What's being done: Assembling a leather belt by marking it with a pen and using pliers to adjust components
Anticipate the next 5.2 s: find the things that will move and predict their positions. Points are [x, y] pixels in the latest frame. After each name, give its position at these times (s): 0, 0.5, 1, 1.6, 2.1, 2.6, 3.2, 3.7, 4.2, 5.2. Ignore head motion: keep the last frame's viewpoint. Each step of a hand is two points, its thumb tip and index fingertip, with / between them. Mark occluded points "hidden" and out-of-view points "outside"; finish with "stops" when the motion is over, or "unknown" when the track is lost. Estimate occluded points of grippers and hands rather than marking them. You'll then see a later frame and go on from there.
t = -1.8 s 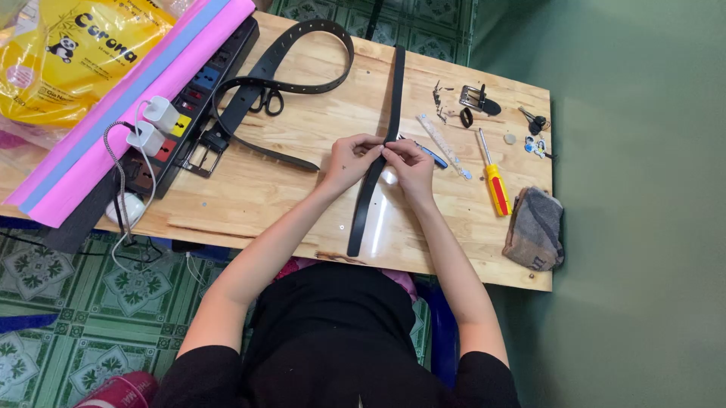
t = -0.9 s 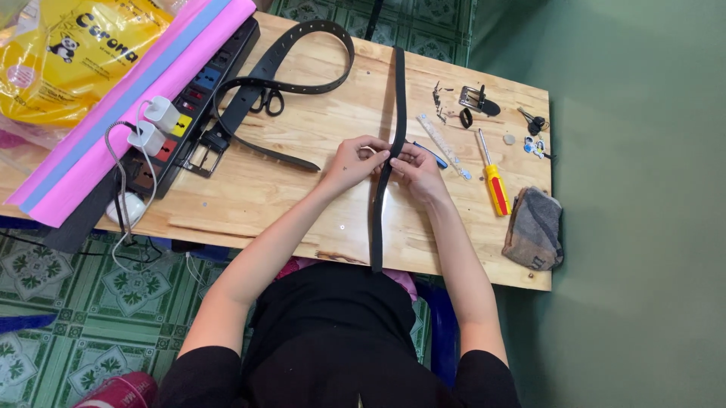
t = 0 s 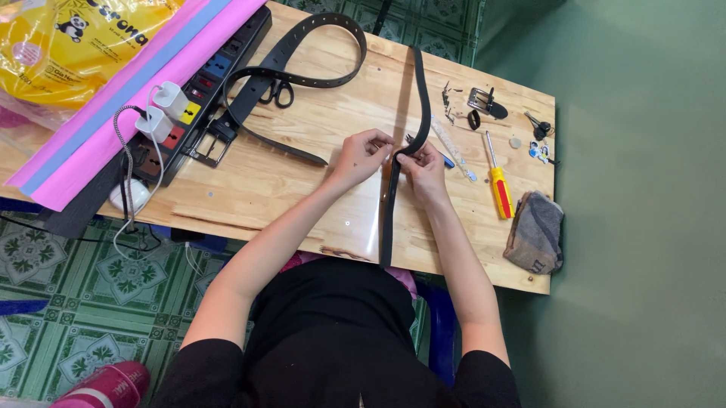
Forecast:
left hand: [389, 147]/[392, 141] [396, 155]/[401, 141] [397, 172]/[404, 145] [396, 158]/[400, 150] [393, 162]/[391, 160] [402, 165]/[400, 163] [399, 163]/[400, 161] [401, 162]/[405, 152] [399, 158]/[407, 150] [398, 147]/[395, 130]
right hand: [396, 155]/[405, 146] [395, 155]/[404, 141] [400, 155]/[409, 146] [399, 152]/[410, 144] [397, 153]/[410, 145] [398, 157]/[410, 146] [400, 155]/[412, 145] [396, 157]/[410, 149] [398, 156]/[410, 142] [410, 146]/[415, 143]

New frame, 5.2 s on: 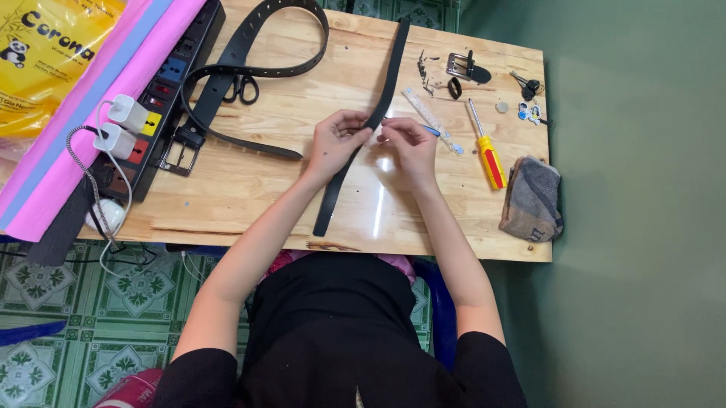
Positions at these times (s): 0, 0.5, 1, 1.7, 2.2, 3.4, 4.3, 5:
black leather strap without buckle: [371, 125] [352, 118] [352, 124] [372, 125] [374, 127] [375, 127] [375, 123] [364, 121]
left hand: [371, 131]/[366, 113] [365, 126]/[352, 103] [357, 125]/[356, 105] [375, 132]/[380, 119] [376, 134]/[379, 118] [368, 136]/[375, 122] [367, 133]/[373, 120] [364, 127]/[364, 116]

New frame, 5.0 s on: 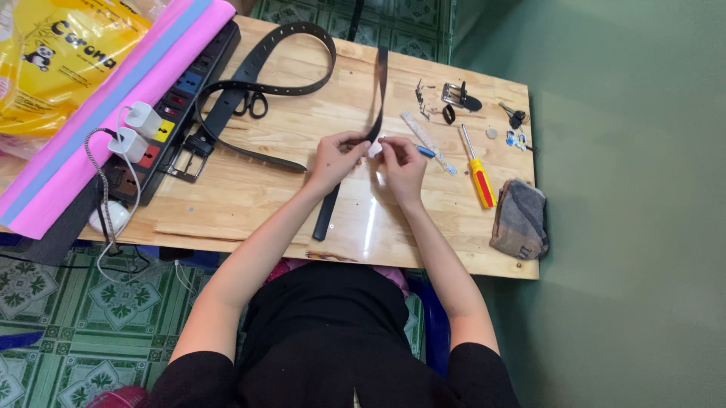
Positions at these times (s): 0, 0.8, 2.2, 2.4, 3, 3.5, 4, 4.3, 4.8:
black leather strap without buckle: [368, 138] [364, 138] [352, 139] [358, 140] [368, 138] [369, 137] [371, 141] stops
blue-handled cutting pliers: [421, 151] [421, 151] [421, 151] [421, 151] [416, 149] [413, 149] [407, 159] stops
left hand: [367, 144]/[367, 134] [360, 138]/[363, 130] [352, 130]/[356, 122] [358, 133]/[361, 124] [372, 149]/[371, 124] [372, 147]/[373, 124] [371, 150]/[374, 129] [373, 152]/[375, 132] [367, 154]/[375, 134]
right hand: [386, 143]/[384, 140] [462, 114]/[459, 108] [439, 144]/[442, 142] [466, 154]/[476, 144] [401, 167]/[420, 157] [405, 166]/[410, 151] [396, 173]/[405, 161] [394, 173]/[404, 169] [392, 172]/[403, 170]

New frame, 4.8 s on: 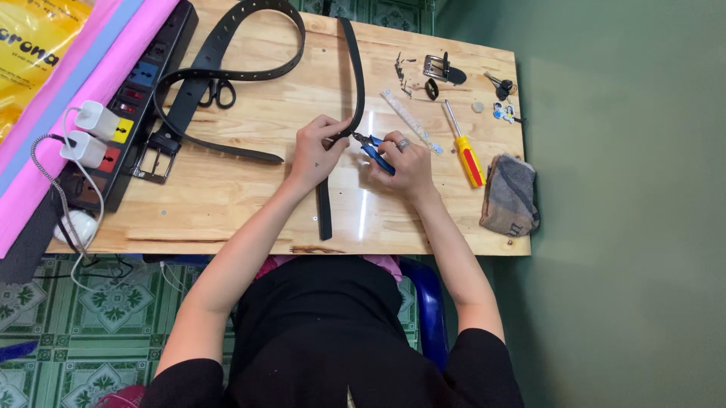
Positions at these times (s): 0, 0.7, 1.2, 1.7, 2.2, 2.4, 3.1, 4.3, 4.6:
black leather strap without buckle: [346, 130] [349, 132] [351, 135] [346, 132] [346, 128] [347, 129] [341, 126] [334, 121] [332, 121]
blue-handled cutting pliers: [373, 148] [375, 148] [376, 150] [369, 149] [365, 138] [364, 138] [364, 142] [349, 131] [357, 132]
left hand: [343, 140]/[349, 118] [345, 132]/[353, 129] [350, 141]/[351, 130] [353, 139]/[347, 123] [347, 136]/[346, 121] [348, 137]/[346, 122] [338, 132]/[341, 122] [330, 124]/[335, 115] [331, 126]/[335, 116]
right hand: [370, 158]/[381, 154] [372, 157]/[380, 147] [375, 156]/[375, 138] [369, 144]/[365, 159] [357, 149]/[362, 129] [357, 150]/[358, 130] [357, 146]/[354, 132] [345, 139]/[342, 125] [346, 136]/[347, 127]

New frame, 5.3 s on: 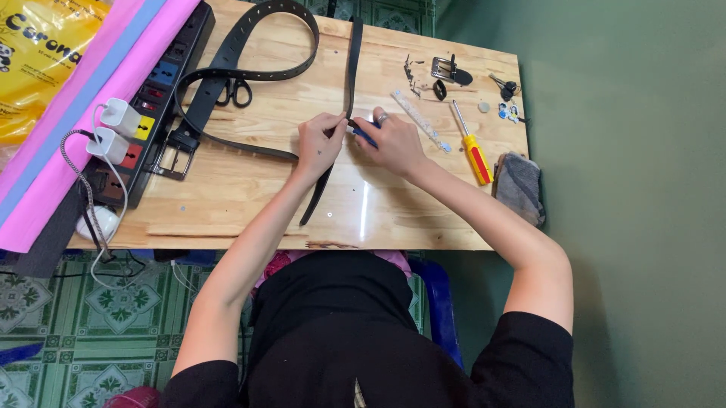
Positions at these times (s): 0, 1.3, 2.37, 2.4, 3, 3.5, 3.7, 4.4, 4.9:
black leather strap without buckle: [346, 119] [338, 112] [348, 113] [348, 113] [335, 106] [350, 115] [352, 118] [355, 121] [345, 116]
blue-handled cutting pliers: [364, 131] [375, 133] [383, 129] [383, 128] [387, 126] [387, 133] [386, 136] [374, 141] [361, 126]
left hand: [343, 122]/[348, 112] [329, 109]/[338, 102] [340, 107]/[349, 101] [341, 107]/[349, 101] [332, 112]/[331, 105] [345, 106]/[354, 115] [347, 109]/[355, 116] [350, 123]/[359, 114] [339, 119]/[347, 112]
right hand: [356, 138]/[357, 121] [369, 140]/[367, 124] [376, 137]/[382, 116] [377, 136]/[383, 116] [380, 133]/[386, 115] [377, 137]/[385, 117] [374, 139]/[382, 119] [379, 133]/[367, 135] [356, 135]/[356, 113]

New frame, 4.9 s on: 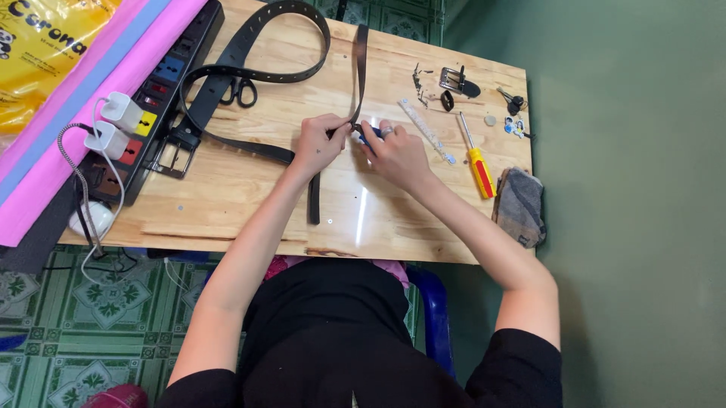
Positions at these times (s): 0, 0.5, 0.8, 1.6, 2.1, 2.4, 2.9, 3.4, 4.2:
black leather strap without buckle: [352, 122] [347, 118] [344, 120] [341, 120] [341, 116] [336, 108] [345, 114] [361, 126] [371, 131]
blue-handled cutting pliers: [368, 134] [366, 136] [360, 130] [361, 124] [364, 131] [367, 142] [391, 130] [404, 140] [400, 143]
left hand: [346, 125]/[354, 119] [343, 122]/[351, 115] [341, 121]/[347, 116] [341, 123]/[347, 117] [338, 118]/[345, 112] [329, 110]/[339, 108] [341, 109]/[349, 108] [352, 129]/[362, 119] [362, 134]/[370, 121]
right hand: [363, 143]/[363, 121] [364, 125]/[358, 130] [357, 141]/[353, 120] [356, 137]/[352, 119] [361, 117]/[357, 127] [371, 131]/[360, 136] [383, 134]/[390, 109] [391, 153]/[399, 128] [388, 154]/[395, 131]

